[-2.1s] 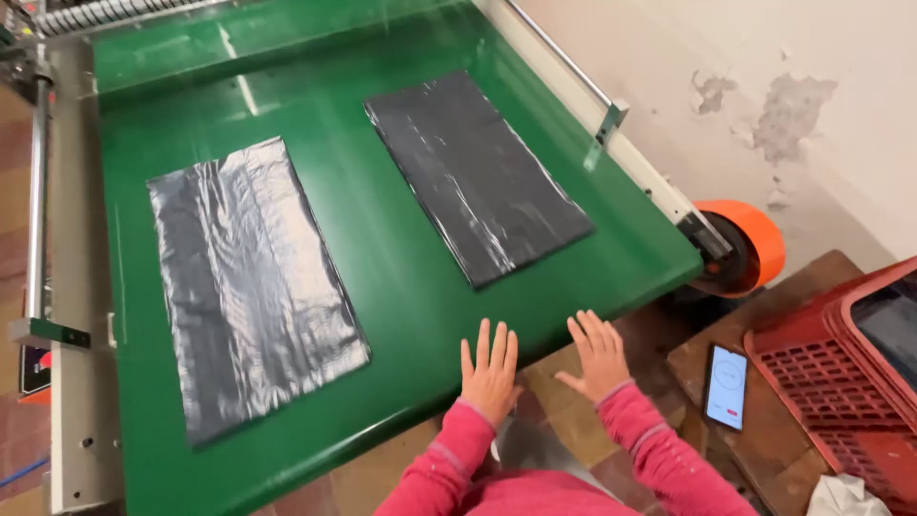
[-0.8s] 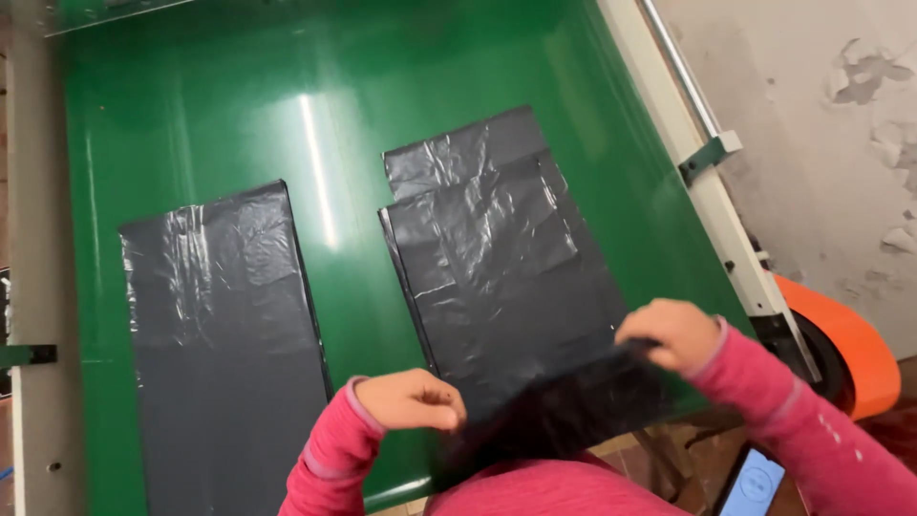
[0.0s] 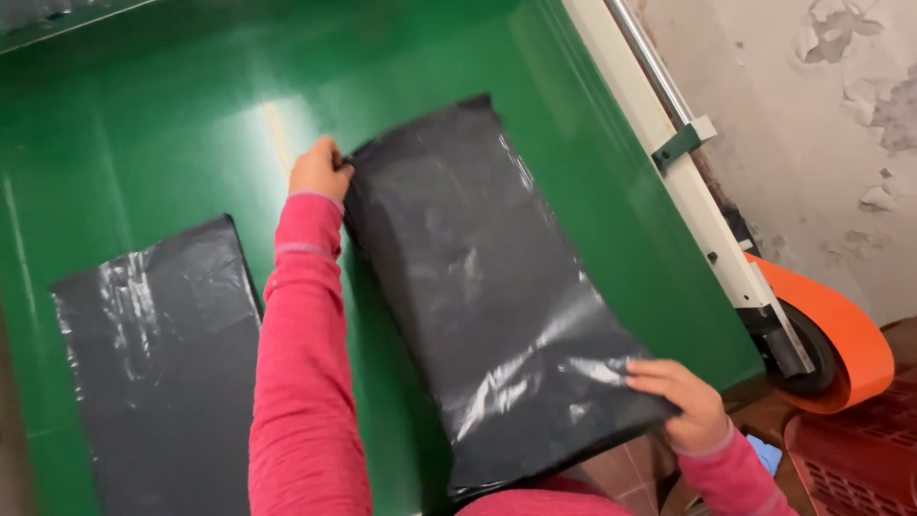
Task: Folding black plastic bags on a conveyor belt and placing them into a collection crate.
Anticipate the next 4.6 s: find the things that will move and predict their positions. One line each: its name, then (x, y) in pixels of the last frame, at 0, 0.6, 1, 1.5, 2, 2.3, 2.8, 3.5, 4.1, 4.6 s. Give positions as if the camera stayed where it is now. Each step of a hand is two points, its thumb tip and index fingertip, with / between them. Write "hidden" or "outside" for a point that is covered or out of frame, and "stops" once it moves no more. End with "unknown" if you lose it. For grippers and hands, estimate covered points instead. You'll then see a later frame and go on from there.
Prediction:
black plastic bag: (487, 294) (457, 339) (456, 342) (472, 379) (491, 248) (490, 260) (508, 334) (519, 367) (573, 330) (573, 330)
black plastic bag: (165, 380) (165, 380) (165, 380) (165, 380) (165, 380) (165, 380) (165, 380) (165, 380) (243, 437) (272, 477)
left hand: (353, 173)/(338, 165) outside/(503, 500) outside outside (401, 174)/(387, 168) (422, 247)/(438, 239) (424, 370)/(399, 330) (465, 345)/(478, 378) outside outside
right hand: (656, 400)/(632, 380) (621, 427)/(629, 407) (608, 410)/(635, 396) (666, 412)/(653, 404) (526, 161)/(537, 126) (522, 191)/(520, 178) (591, 363)/(581, 354) (550, 399)/(539, 380) outside outside

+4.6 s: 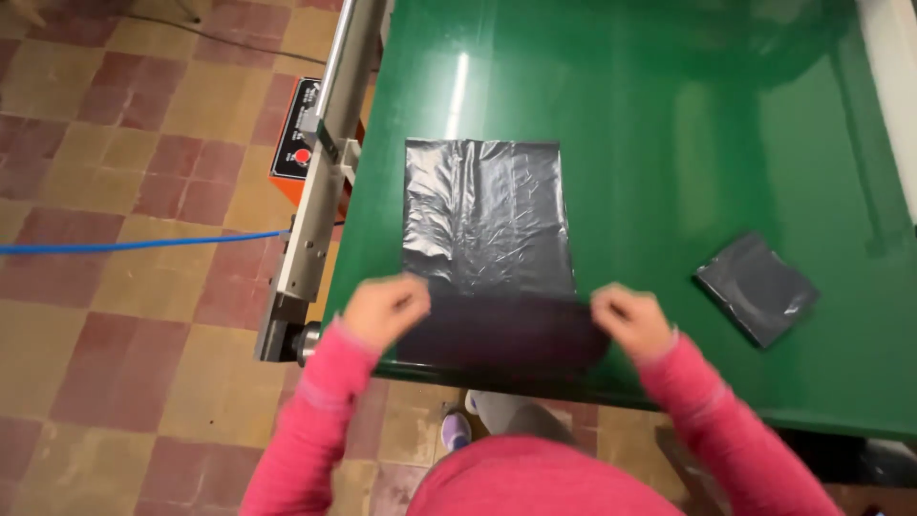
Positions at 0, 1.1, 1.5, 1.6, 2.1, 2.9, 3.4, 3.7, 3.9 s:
black plastic bag: (757, 288) (757, 288) (757, 288) (757, 288) (757, 288) (720, 302) outside outside hidden
black plastic bag: (490, 258) (472, 229) (497, 241) (508, 250) (513, 252) (712, 283) outside outside hidden
left hand: (425, 304)/(423, 299) (381, 208)/(390, 204) (457, 307)/(450, 301) (488, 287)/(487, 292) (498, 231)/(476, 225) (716, 267)/(706, 250) (780, 330)/(781, 309) (713, 326)/(712, 306) (622, 329)/(622, 295)
right hand: (596, 309)/(597, 311) (537, 256)/(532, 246) (475, 310)/(465, 276) (490, 315)/(483, 293) (531, 275)/(535, 273) (734, 323)/(716, 324) outside outside (835, 403)/(860, 397)

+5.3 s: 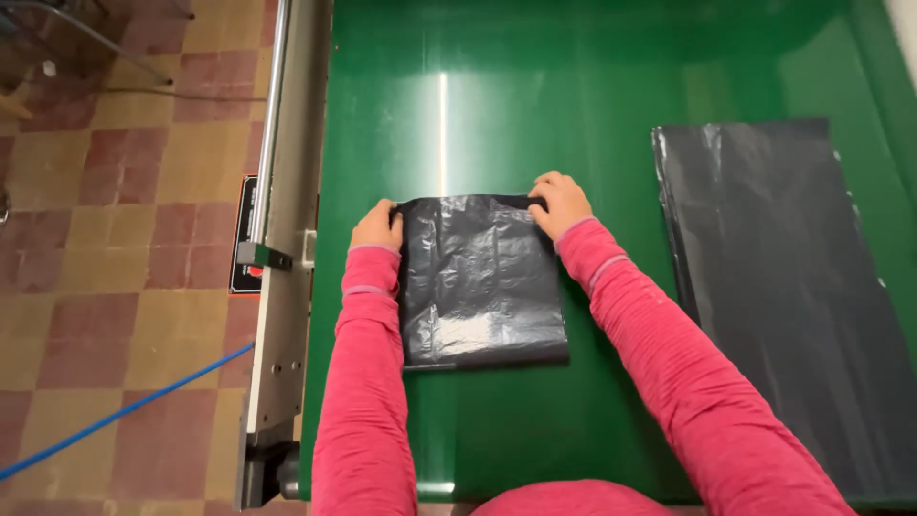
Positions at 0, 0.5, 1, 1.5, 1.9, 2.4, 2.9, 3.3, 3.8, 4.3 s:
black plastic bag: (480, 281) (462, 299) (435, 293) (471, 309) (456, 280) stops
black plastic bag: (788, 301) (788, 301) (788, 301) (788, 301) (788, 301) outside (805, 210) (695, 171) (721, 191) (820, 215)
left hand: (400, 212)/(393, 207) (371, 250)/(410, 254) (386, 340)/(381, 325) (437, 301)/(426, 301) (590, 380)/(590, 339) (693, 400)/(696, 396) (586, 216)/(588, 229) (561, 274)/(546, 271) (527, 213)/(576, 211) (618, 313)/(620, 294)
right hand: (531, 204)/(533, 196) (534, 284)/(530, 278) (485, 340)/(468, 305) (503, 319)/(495, 313) (659, 418)/(677, 377) (788, 429)/(814, 362) (764, 220)/(764, 208) (674, 171)/(678, 140) (734, 231)/(735, 222) (738, 316)/(724, 275)

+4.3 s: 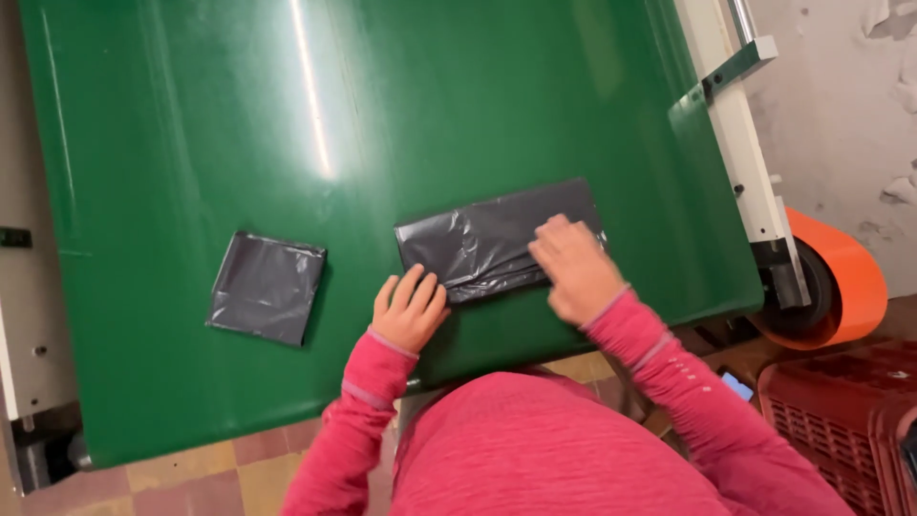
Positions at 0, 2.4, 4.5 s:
black plastic bag: (266, 288) outside hidden
black plastic bag: (499, 241) outside hidden
right hand: (557, 282)/(536, 244) outside (495, 411)/(490, 353)

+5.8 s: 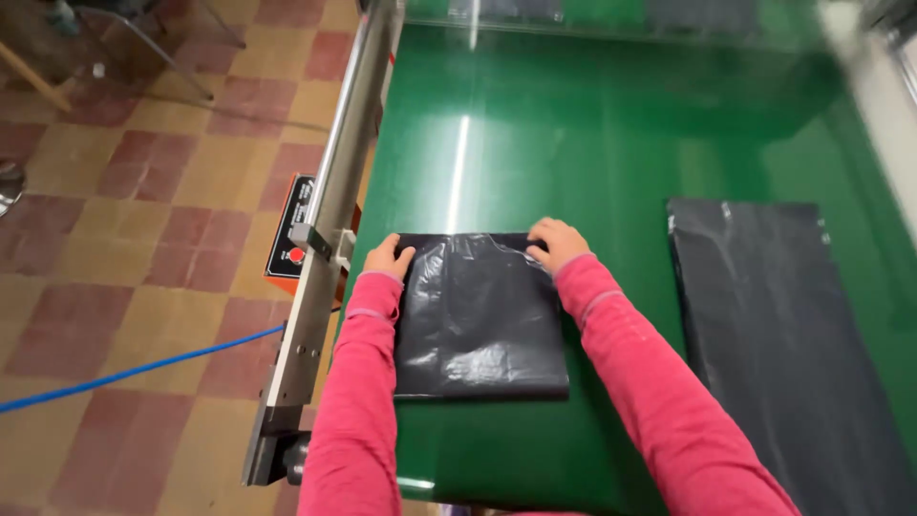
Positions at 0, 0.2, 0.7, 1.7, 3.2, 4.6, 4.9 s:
black plastic bag: (479, 315) (485, 308) (482, 328) (505, 350) (513, 315) stops
black plastic bag: (788, 351) (788, 351) (788, 351) (788, 351) (706, 324) (711, 382) (736, 378)
left hand: (410, 247)/(400, 239) (414, 241)/(400, 232) (356, 290)/(408, 289) (473, 325)/(460, 332) (693, 226)/(674, 220) (730, 349)/(722, 378) (765, 343)/(733, 328)
right hand: (527, 252)/(531, 241) (522, 244)/(525, 224) (552, 344)/(545, 338) (527, 363)/(522, 355) (802, 254)/(809, 235) (728, 440)/(731, 434) (789, 407)/(772, 390)

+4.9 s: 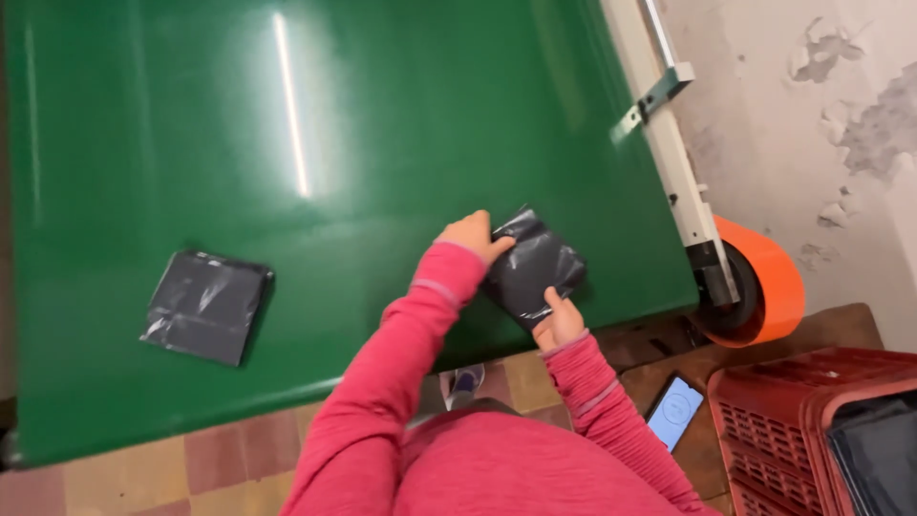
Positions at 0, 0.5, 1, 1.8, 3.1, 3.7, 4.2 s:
black plastic bag: (208, 307) (205, 346) (237, 289) (831, 478) hidden hidden hidden
black plastic bag: (533, 268) (384, 295) (261, 294) (799, 450) hidden hidden hidden
left hand: (507, 243)/(484, 236) (309, 330)/(293, 324) (215, 279)/(182, 268) (490, 399)/(488, 373) (375, 504)/(364, 489) (179, 480)/(157, 465) (187, 493)/(155, 468)
right hand: (548, 290)/(537, 278) (392, 315)/(395, 283) (263, 299)/(284, 270) (852, 504)/(851, 503) unknown

